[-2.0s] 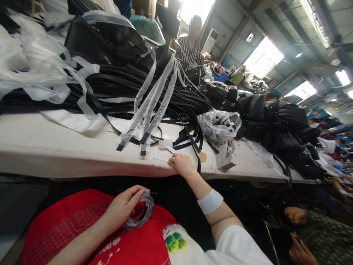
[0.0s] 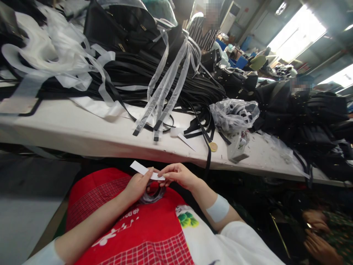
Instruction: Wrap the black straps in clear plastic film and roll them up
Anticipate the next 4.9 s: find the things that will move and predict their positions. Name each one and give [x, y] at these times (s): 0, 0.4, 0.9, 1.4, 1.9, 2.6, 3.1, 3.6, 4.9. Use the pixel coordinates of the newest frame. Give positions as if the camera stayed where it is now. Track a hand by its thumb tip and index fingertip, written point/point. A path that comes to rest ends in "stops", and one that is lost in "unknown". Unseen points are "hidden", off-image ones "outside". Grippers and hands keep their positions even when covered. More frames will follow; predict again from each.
white paper strip: [147, 172] [147, 172] [147, 172] [148, 176] [151, 173] [154, 175] [156, 176] [159, 176] [156, 187]
white paper strip: hidden hidden hidden [157, 161] [186, 149] stops
left hand: [155, 168]/[161, 175] [154, 169]/[159, 176] [155, 170]/[160, 176] [160, 176]/[161, 176] [159, 176]/[161, 176] [156, 171]/[160, 175] [154, 172]/[158, 176] [159, 176]/[157, 182] [157, 183]/[156, 185]
right hand: [164, 177]/[159, 176] [163, 178]/[158, 178] [162, 178]/[158, 179] [176, 155]/[173, 161] [159, 169]/[158, 163] [157, 187]/[165, 189] [160, 177]/[160, 176] [154, 168]/[154, 177] [160, 185]/[153, 184]

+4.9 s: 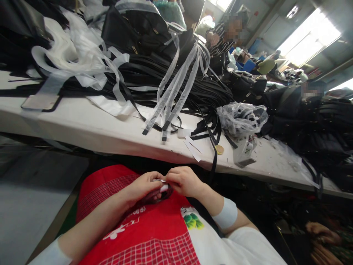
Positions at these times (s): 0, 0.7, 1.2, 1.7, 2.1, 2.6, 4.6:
film-wrapped black strap: [164, 191] hidden hidden [174, 176] [164, 174] [163, 172] [247, 108]
white paper strip: [164, 186] hidden hidden [173, 177] [168, 174] [164, 170] hidden
right hand: [168, 184]/[161, 183] [250, 150]/[247, 149] [258, 159]/[254, 161] [227, 160]/[225, 163] [172, 169]/[172, 173] [165, 172]/[171, 179] [243, 109]/[246, 103]

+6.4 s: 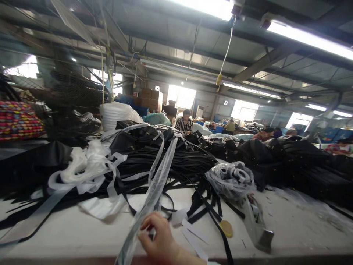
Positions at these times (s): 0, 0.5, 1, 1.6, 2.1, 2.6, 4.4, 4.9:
film-wrapped black strap: hidden hidden outside outside outside outside [162, 252] [151, 264]

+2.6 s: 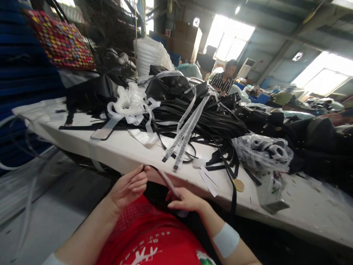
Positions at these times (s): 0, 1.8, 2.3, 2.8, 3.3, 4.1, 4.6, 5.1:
film-wrapped black strap: [164, 179] [186, 177] [177, 180] [168, 183] [160, 165] [172, 188] [170, 210] [170, 221]
right hand: [168, 207]/[167, 205] [182, 186]/[177, 177] unknown

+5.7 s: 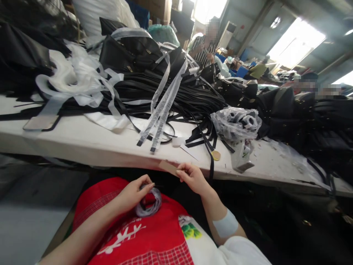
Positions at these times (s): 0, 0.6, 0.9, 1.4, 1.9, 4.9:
white paper strip: [170, 169] [153, 203] [149, 185] [150, 199] [151, 197] hidden
right hand: [178, 172]/[176, 172] [163, 200]/[166, 200] [162, 191]/[153, 190] [157, 195]/[151, 195] [151, 198]/[157, 198] [259, 156]/[254, 156]

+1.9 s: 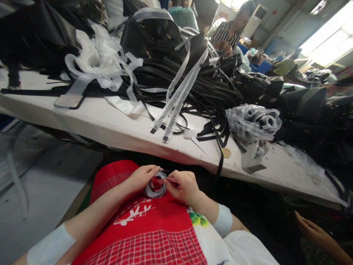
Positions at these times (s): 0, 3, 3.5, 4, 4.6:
white paper strip: [164, 181] hidden hidden [189, 177] [173, 168]
film-wrapped black strap: [156, 185] hidden hidden [185, 175] [168, 167]
right hand: [164, 182]/[169, 183] [274, 159]/[268, 159] [267, 161]/[263, 162] [258, 170]/[256, 173] [176, 170]/[175, 172]

